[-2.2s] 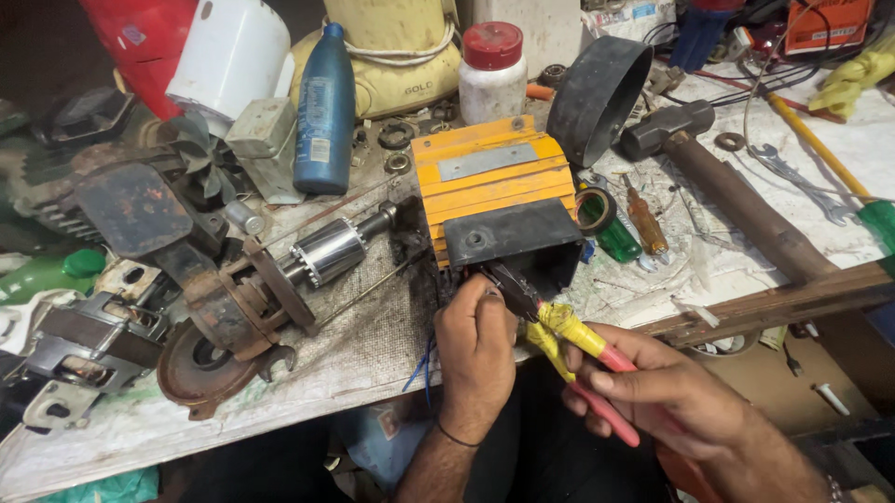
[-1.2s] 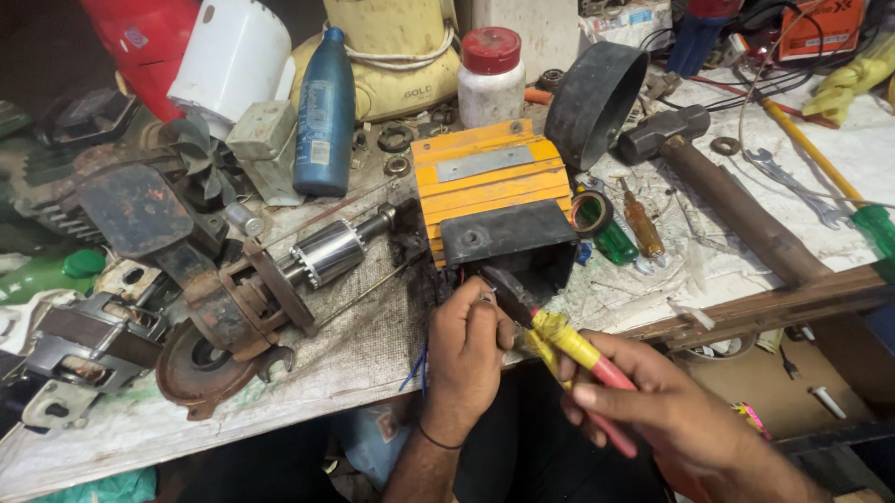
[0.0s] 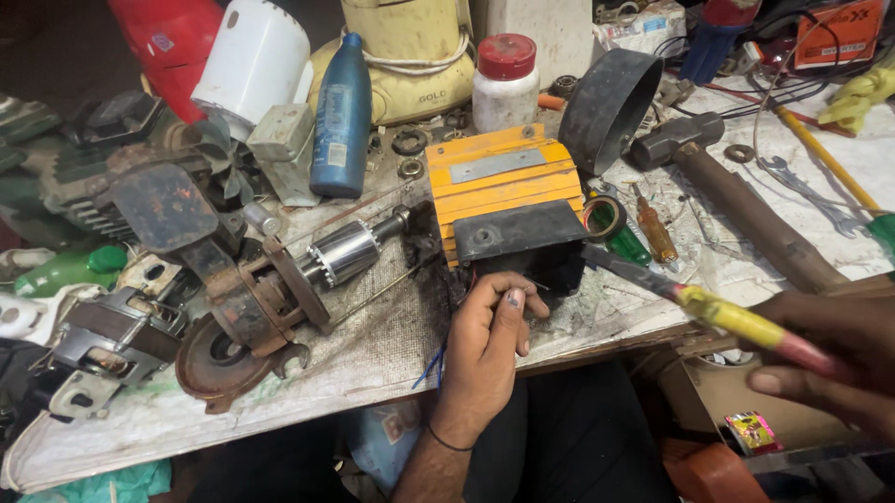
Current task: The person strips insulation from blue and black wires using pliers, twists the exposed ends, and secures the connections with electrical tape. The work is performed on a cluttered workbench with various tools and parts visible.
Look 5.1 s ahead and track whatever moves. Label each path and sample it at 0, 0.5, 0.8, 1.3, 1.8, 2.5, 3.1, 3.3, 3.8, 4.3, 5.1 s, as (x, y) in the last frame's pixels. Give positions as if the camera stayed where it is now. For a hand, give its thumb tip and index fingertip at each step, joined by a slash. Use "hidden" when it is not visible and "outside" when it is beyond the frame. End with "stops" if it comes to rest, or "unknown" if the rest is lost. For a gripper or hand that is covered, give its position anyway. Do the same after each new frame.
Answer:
pliers with red and yellow handles: (713, 310) (690, 230) (680, 225) stops
bunch of blue and black wires: (442, 352) (443, 347) (442, 345) (437, 341) (439, 317) (439, 325) (442, 324) (442, 322) (438, 323) stops
left hand: (519, 294)/(534, 290) (519, 294)/(534, 289) (520, 292)/(527, 291) (518, 294)/(521, 291) (514, 300)/(509, 279) (514, 297)/(512, 284) (522, 297)/(519, 271) (523, 296)/(522, 273) (519, 296)/(516, 281) stops
right hand: (752, 379)/(752, 345) (684, 268)/(710, 258) (638, 274)/(627, 246) (533, 300)/(534, 281) (547, 293)/(543, 274) (540, 296)/(539, 282) (543, 296)/(541, 279) (549, 294)/(543, 273) (537, 301)/(534, 277) (540, 291)/(536, 273) (533, 296)/(521, 291)

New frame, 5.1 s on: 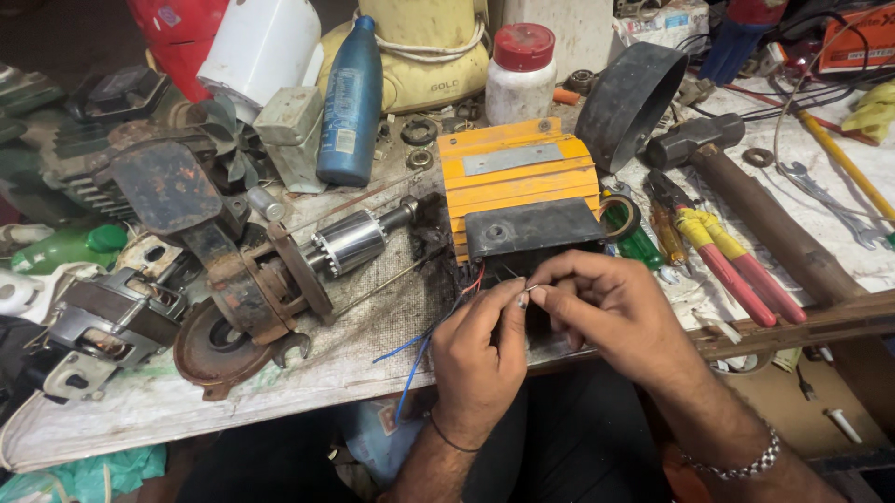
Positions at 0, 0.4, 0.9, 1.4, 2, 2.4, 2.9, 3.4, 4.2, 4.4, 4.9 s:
right hand: (543, 297)/(530, 290) (540, 297)/(531, 289) (541, 307)/(542, 306) (553, 299)/(552, 278) (532, 301)/(528, 287) (543, 299)/(541, 283) (539, 297)/(545, 287) (535, 300)/(547, 288) (541, 290)/(549, 283) (542, 292)/(549, 281) (689, 262)/(727, 265)

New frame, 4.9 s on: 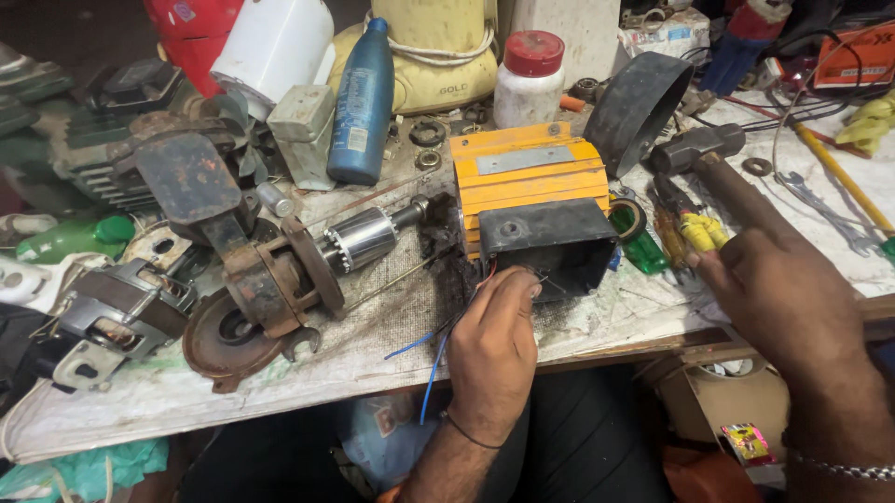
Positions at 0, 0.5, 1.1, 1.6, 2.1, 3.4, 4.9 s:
pliers with red and yellow handles: (705, 233) (798, 262) (599, 359) (599, 348) (593, 341) (580, 339) (601, 326)
bunch of blue and black wires: (449, 326) (450, 330) (444, 334) (442, 330) (446, 332) (442, 310) (462, 314)
left hand: (528, 290)/(528, 276) (532, 286)/(530, 273) (516, 291)/(517, 273) (520, 295)/(518, 279) (531, 299)/(533, 282) (517, 294)/(518, 294) (573, 298)/(532, 296)
right hand: (698, 262)/(734, 266) (801, 305)/(768, 314) (596, 425)/(610, 379) (597, 409)/(608, 359) (601, 395)/(606, 349) (583, 400)/(589, 371) (621, 376)/(604, 362)

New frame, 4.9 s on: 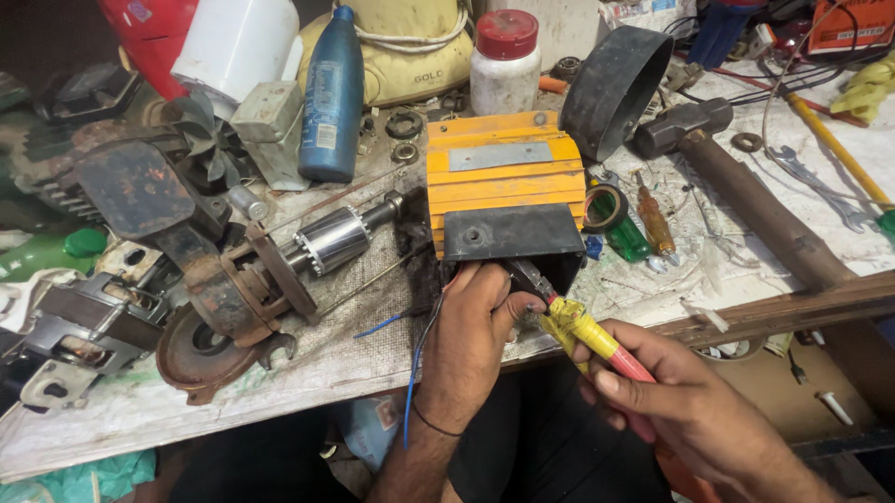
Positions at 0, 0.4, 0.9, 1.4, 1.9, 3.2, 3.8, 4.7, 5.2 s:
pliers with red and yellow handles: (572, 326) (580, 320) (573, 324) (569, 333) (628, 344) (676, 219) (676, 219) (676, 219) (706, 215)
bunch of blue and black wires: (429, 319) (419, 319) (411, 337) (396, 328) (400, 328) (407, 319) (427, 319) (414, 318) (414, 318)
left hand: (543, 298)/(501, 297) (529, 300)/(504, 313) (504, 296)/(465, 273) (470, 285)/(460, 268) (478, 290)/(469, 275) (491, 321)/(475, 308) (512, 322)/(502, 266) (490, 286)/(490, 266) (493, 284)/(493, 265)
right hand: (595, 375)/(581, 360) (594, 377)/(582, 355) (588, 376)/(574, 354) (585, 391)/(573, 353) (659, 418)/(644, 378) (520, 277)/(534, 266) (533, 286)/(538, 266) (653, 256)/(671, 234) (718, 248)/(726, 239)

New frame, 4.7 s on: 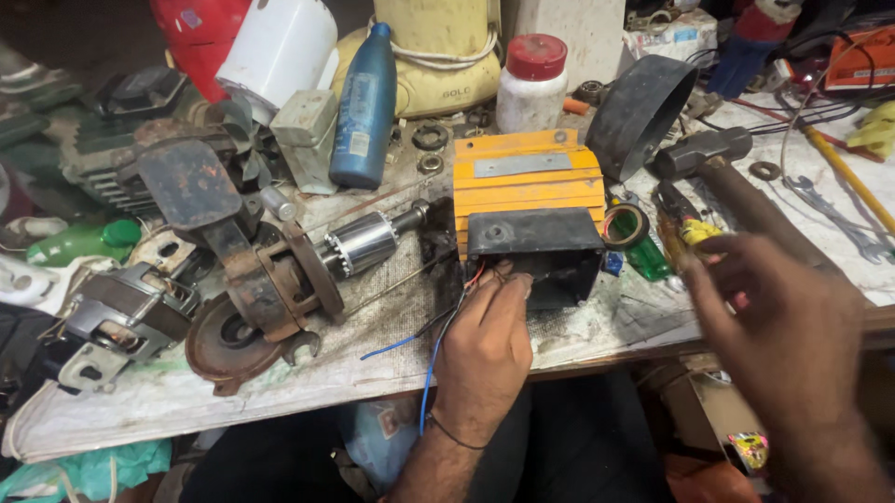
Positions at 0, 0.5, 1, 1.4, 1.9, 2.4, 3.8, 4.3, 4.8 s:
pliers with red and yellow handles: (701, 233) (732, 238) (598, 399) (623, 365) (587, 349) (590, 350) (577, 355) (603, 345) (593, 344)
left hand: (520, 294)/(521, 275) (524, 292)/(526, 274) (523, 295)/(518, 280) (524, 294)/(517, 283) (524, 302)/(516, 287) (522, 298)/(526, 285) (524, 304)/(523, 283) (539, 298)/(535, 269) (528, 289)/(525, 301)
right hand: (681, 274)/(698, 253) (740, 271)/(747, 263) (611, 456)/(582, 403) (612, 426)/(629, 354) (575, 409)/(589, 338) (584, 409)/(588, 389) (561, 417)/(567, 389) (591, 404)/(596, 355) (583, 414)/(585, 389)

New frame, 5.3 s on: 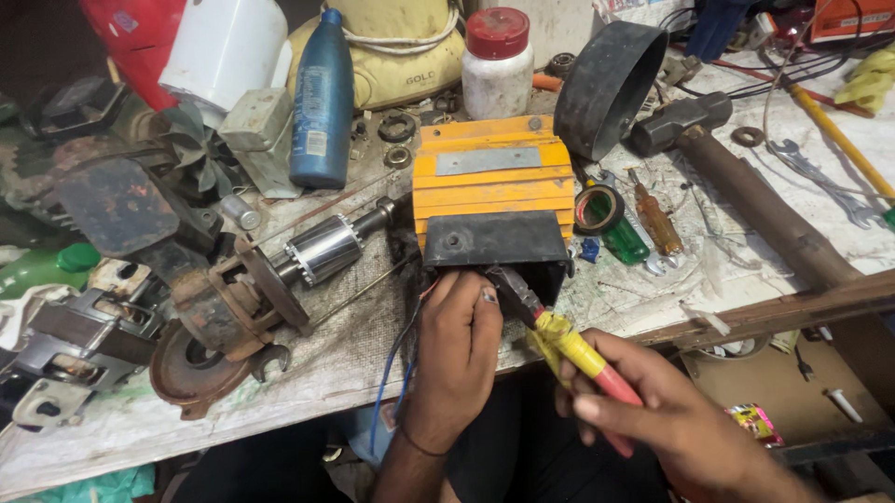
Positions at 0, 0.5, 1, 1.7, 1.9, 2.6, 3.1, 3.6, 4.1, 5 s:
pliers with red and yellow handles: (561, 341) (554, 342) (553, 340) (564, 334) (566, 335) (549, 353) (548, 352) (548, 352) (542, 357) (543, 364)
bunch of blue and black wires: (406, 330) (409, 339) (404, 338) (391, 334) (398, 335) (378, 339) (388, 343) (389, 342) (395, 341) (374, 338)
left hand: (486, 298)/(487, 302) (492, 312)/(501, 298) (538, 318)/(480, 325) (533, 309)/(475, 321) (532, 318)/(487, 292) (470, 299)/(470, 284) (469, 302)/(473, 280) (471, 304)/(472, 286) (474, 311)/(487, 294) (467, 297)/(460, 284)
right hand: (576, 405)/(561, 371) (557, 407)/(561, 366) (581, 405)/(564, 383) (574, 406)/(559, 357) (585, 401)/(561, 351) (580, 415)/(554, 384) (579, 412)/(555, 391) (600, 418)/(544, 378) (598, 434)/(534, 361) (622, 439)/(561, 397)

